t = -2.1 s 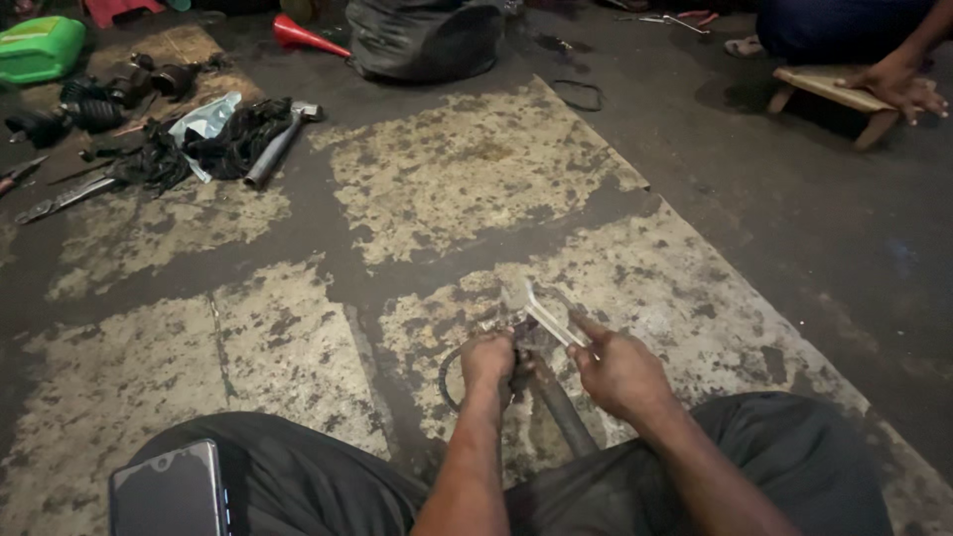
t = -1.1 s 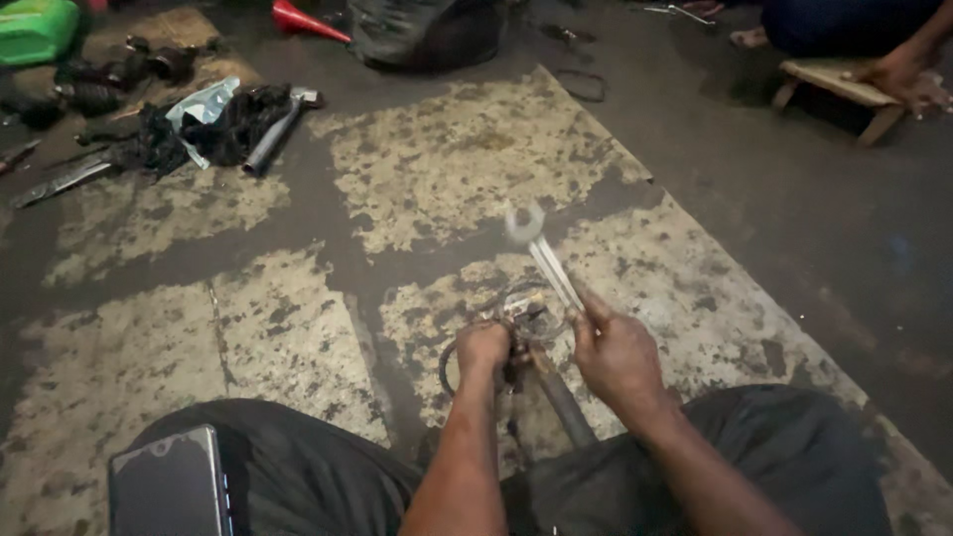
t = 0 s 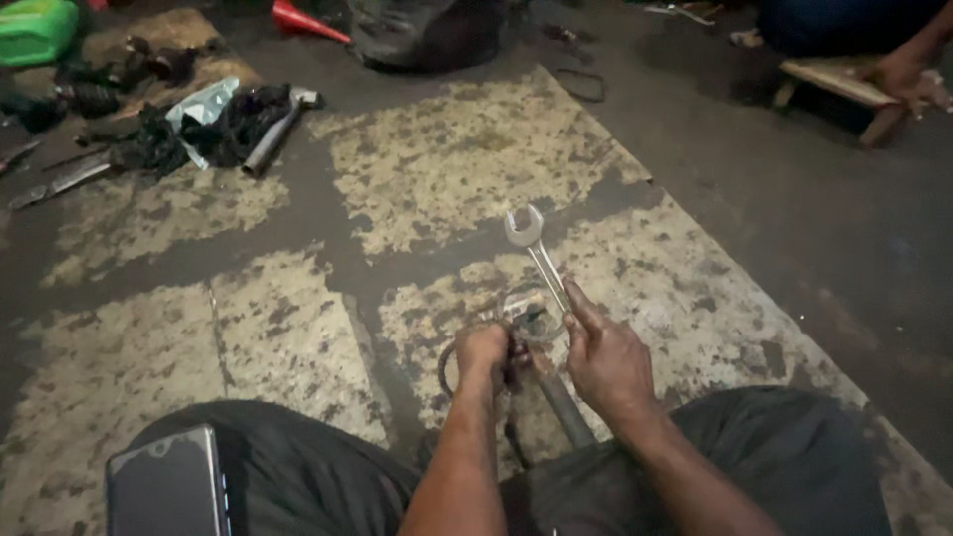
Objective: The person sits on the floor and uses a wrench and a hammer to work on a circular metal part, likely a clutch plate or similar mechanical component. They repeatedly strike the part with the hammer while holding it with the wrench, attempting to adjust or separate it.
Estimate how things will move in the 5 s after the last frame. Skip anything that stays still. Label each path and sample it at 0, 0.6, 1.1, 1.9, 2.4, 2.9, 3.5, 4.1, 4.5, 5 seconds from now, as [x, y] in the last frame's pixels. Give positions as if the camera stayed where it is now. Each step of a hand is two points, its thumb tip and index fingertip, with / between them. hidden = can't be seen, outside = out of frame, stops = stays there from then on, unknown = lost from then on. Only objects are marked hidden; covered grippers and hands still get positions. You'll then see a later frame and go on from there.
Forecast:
silver open-end wrench: [561, 298] [558, 332] [552, 307] [563, 325] [556, 336] [566, 325] [554, 318] [543, 349] [545, 340] [547, 302]
right hand: [573, 332]/[571, 293] [572, 337]/[566, 299] [566, 335]/[560, 299] [575, 340]/[575, 301] [565, 349]/[550, 313] [573, 343]/[579, 307] [564, 343]/[560, 308] [555, 360]/[542, 324] [562, 351]/[543, 315] [560, 334]/[556, 289]

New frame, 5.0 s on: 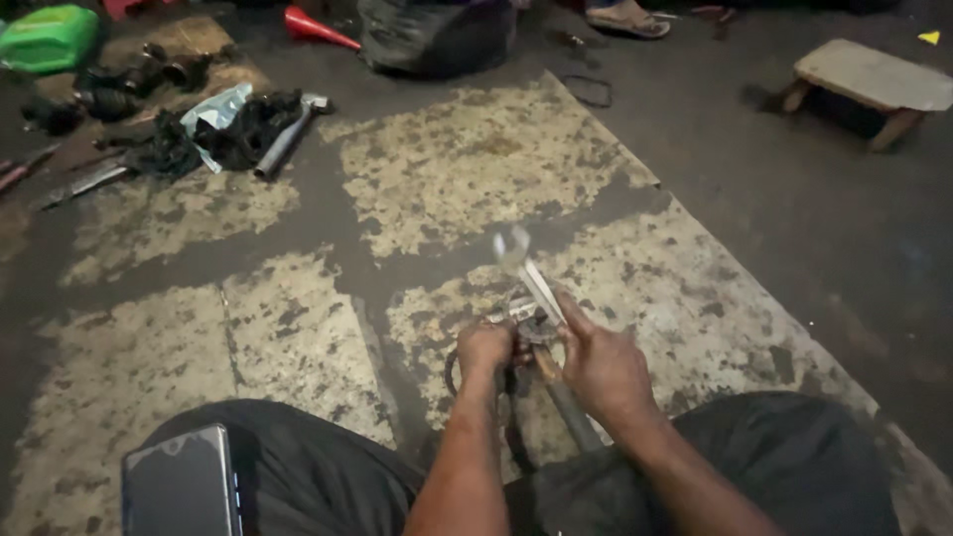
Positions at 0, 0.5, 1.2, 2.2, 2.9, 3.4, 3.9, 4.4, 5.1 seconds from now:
silver open-end wrench: [552, 308] [551, 346] [549, 350] [558, 346] [561, 303] [554, 343] [553, 313] [589, 322] [572, 338]
toothed metal clutch ring: [533, 313] [539, 317] [537, 317] [540, 325] [535, 325] [538, 326] [533, 321] [537, 328] [539, 332]
left hand: [512, 319]/[514, 331] [508, 327]/[499, 340] [509, 328]/[513, 338] [518, 332]/[518, 336] [510, 334]/[507, 337] stops
right hand: [565, 341]/[561, 295] [568, 366]/[572, 355] [569, 374]/[555, 331] [571, 361]/[558, 327] [580, 350]/[573, 315] [570, 363]/[557, 317] [568, 347]/[566, 331] [587, 335]/[587, 308] [579, 354]/[570, 318]

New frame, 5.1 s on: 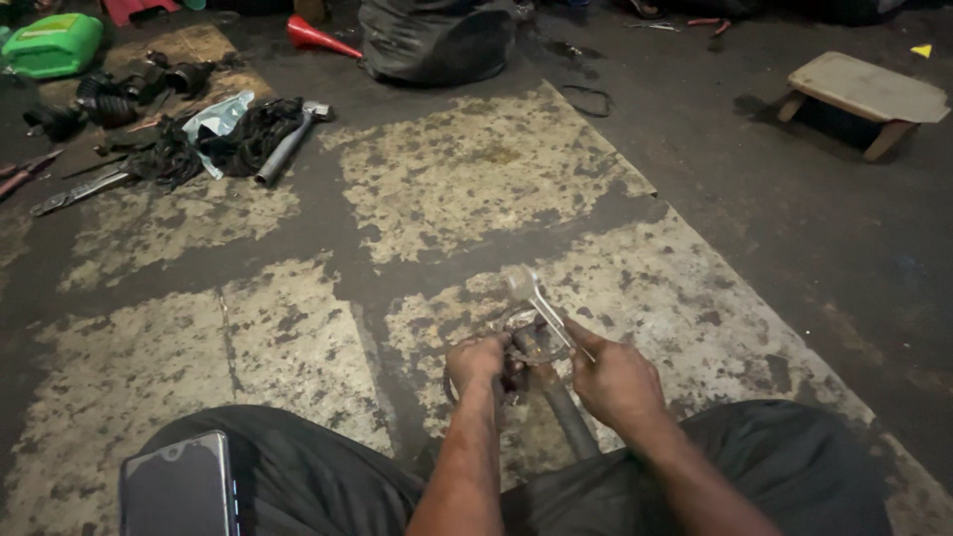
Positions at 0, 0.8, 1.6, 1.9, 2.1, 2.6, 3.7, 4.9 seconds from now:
silver open-end wrench: [569, 339] [552, 340] [560, 304] [559, 310] [558, 335] [555, 355] [556, 353] [562, 347]
right hand: [576, 355]/[567, 320] [555, 373]/[557, 315] [571, 344]/[565, 303] [573, 344]/[567, 306] [571, 350]/[559, 316] [557, 379]/[557, 343] [566, 364]/[555, 335] [571, 359]/[558, 324]

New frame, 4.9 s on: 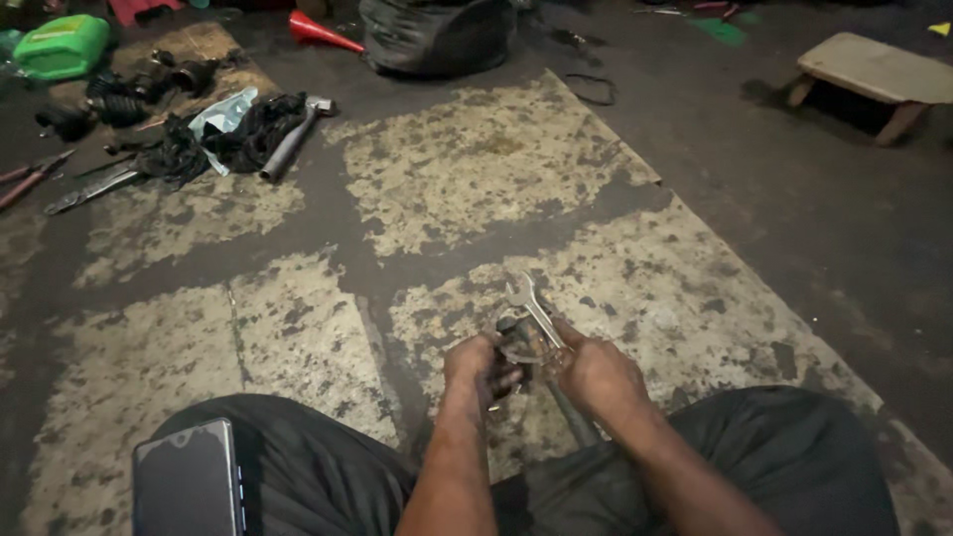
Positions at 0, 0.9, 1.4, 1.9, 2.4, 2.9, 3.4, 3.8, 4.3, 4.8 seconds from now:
silver open-end wrench: [558, 342] [609, 330] [616, 349] [616, 349] [624, 356] [619, 320] [593, 326] [564, 332] [565, 301] [550, 339]
toothed metal clutch ring: [529, 333] [504, 293] [501, 274] [506, 276] [513, 327] [515, 328] [527, 339] stops
left hand: [495, 334]/[501, 343] [476, 314]/[479, 320] [475, 302]/[484, 299] [480, 304]/[490, 302] [481, 316]/[469, 324] [480, 334]/[471, 309] [489, 339]/[487, 312] stops
right hand: [568, 354]/[555, 320] [598, 338]/[603, 309] [572, 366]/[586, 349] [574, 359]/[598, 354] [625, 387]/[637, 365] [614, 335]/[603, 327] [581, 340]/[590, 315] [573, 349]/[568, 314] [572, 338]/[568, 288] [559, 359]/[547, 301]

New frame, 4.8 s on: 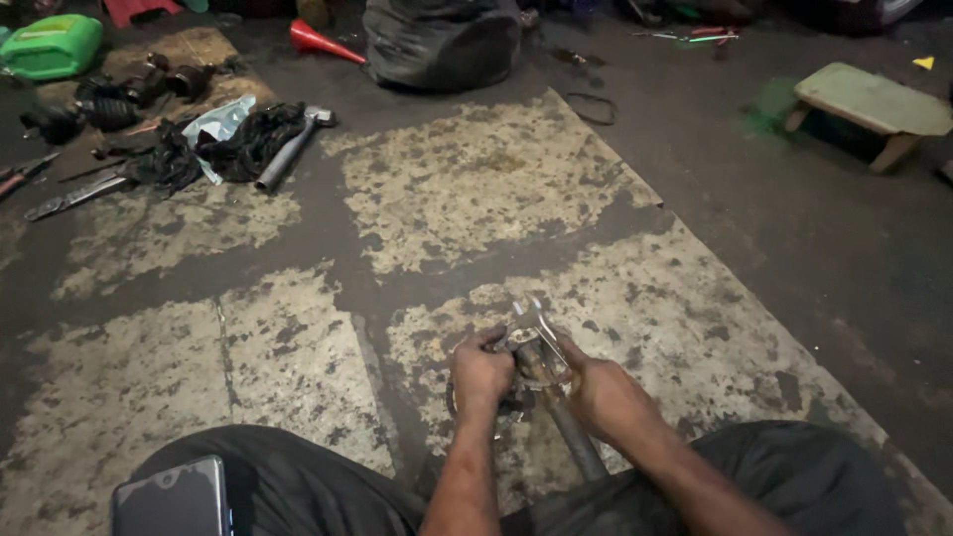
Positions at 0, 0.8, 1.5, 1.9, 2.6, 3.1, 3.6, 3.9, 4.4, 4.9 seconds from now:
silver open-end wrench: [564, 362] [568, 336] [566, 360] [571, 335] [581, 355] [601, 384] stops
toothed metal clutch ring: [541, 359] [539, 361] [538, 359] [539, 363] [535, 357] [552, 317] [555, 333] [559, 316] [556, 313] [533, 360]
left hand: [499, 357]/[497, 328] [500, 356]/[496, 330] [501, 348]/[498, 329] [502, 359]/[486, 335] [499, 347]/[486, 327] [512, 317]/[513, 302] [504, 321]/[520, 285] [515, 330]/[532, 286] [520, 317]/[528, 297] [505, 357]/[483, 342]
right hand: [573, 383]/[560, 321] [569, 370]/[569, 325] [576, 369]/[567, 326] [580, 367]/[575, 329] [587, 359]/[579, 333] [581, 349]/[578, 319] [609, 354]/[578, 310] [596, 349]/[591, 294] [589, 362]/[587, 303] [562, 390]/[583, 339]

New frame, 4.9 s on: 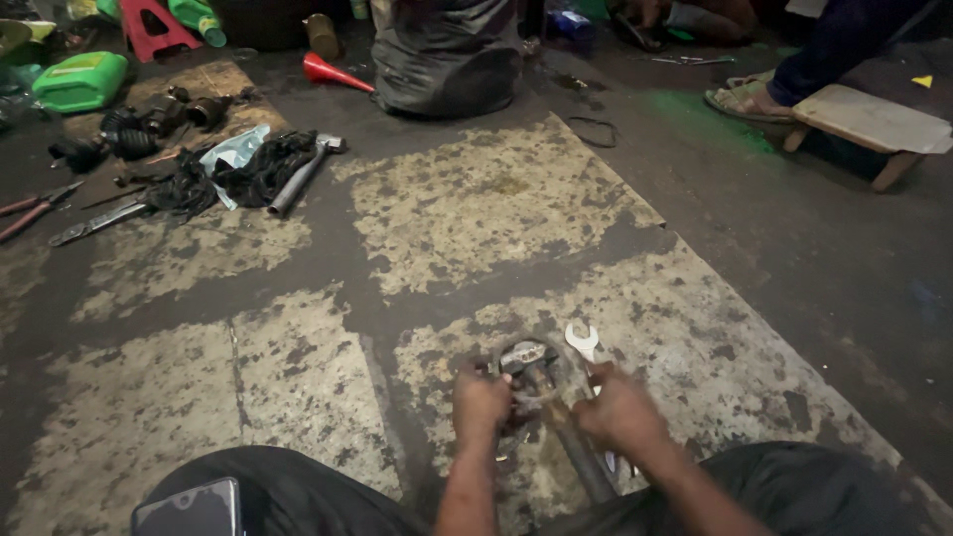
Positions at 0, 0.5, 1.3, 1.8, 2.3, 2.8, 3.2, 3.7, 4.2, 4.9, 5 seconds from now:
silver open-end wrench: [602, 396] [616, 375] [572, 356] [564, 377] [546, 392] [562, 355] [544, 389] [554, 361] [542, 398] [557, 356] [549, 388]
left hand: [505, 378]/[484, 363] [495, 377]/[488, 354] [500, 382]/[498, 354] stops
right hand: [562, 410]/[581, 358] [605, 384]/[608, 384] [582, 387]/[585, 371] [566, 401]/[583, 340] [554, 413]/[559, 358] [564, 396]/[575, 344] [552, 394]/[557, 354] [549, 398]/[561, 343] [549, 406]/[553, 350] [550, 402]/[569, 348] [553, 401]/[564, 344]

